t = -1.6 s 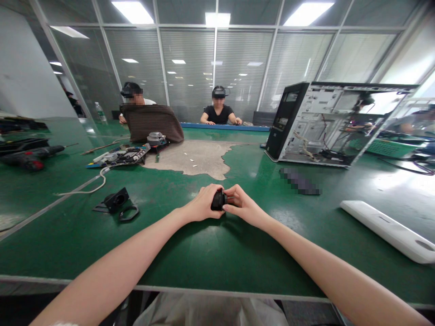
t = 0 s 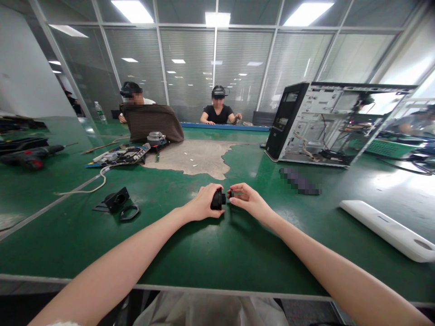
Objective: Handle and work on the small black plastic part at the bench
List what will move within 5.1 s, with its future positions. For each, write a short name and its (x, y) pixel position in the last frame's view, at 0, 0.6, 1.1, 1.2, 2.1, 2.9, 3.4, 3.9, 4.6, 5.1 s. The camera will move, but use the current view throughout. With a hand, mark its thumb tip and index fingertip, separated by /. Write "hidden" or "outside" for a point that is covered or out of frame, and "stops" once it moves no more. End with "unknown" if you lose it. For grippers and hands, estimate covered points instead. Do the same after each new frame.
right hand: (230, 201)/(231, 191) (222, 203)/(223, 197) (224, 202)/(223, 197) (223, 204)/(223, 198) (225, 197)/(224, 194) (225, 202)/(224, 198) (224, 200)/(224, 196) stops

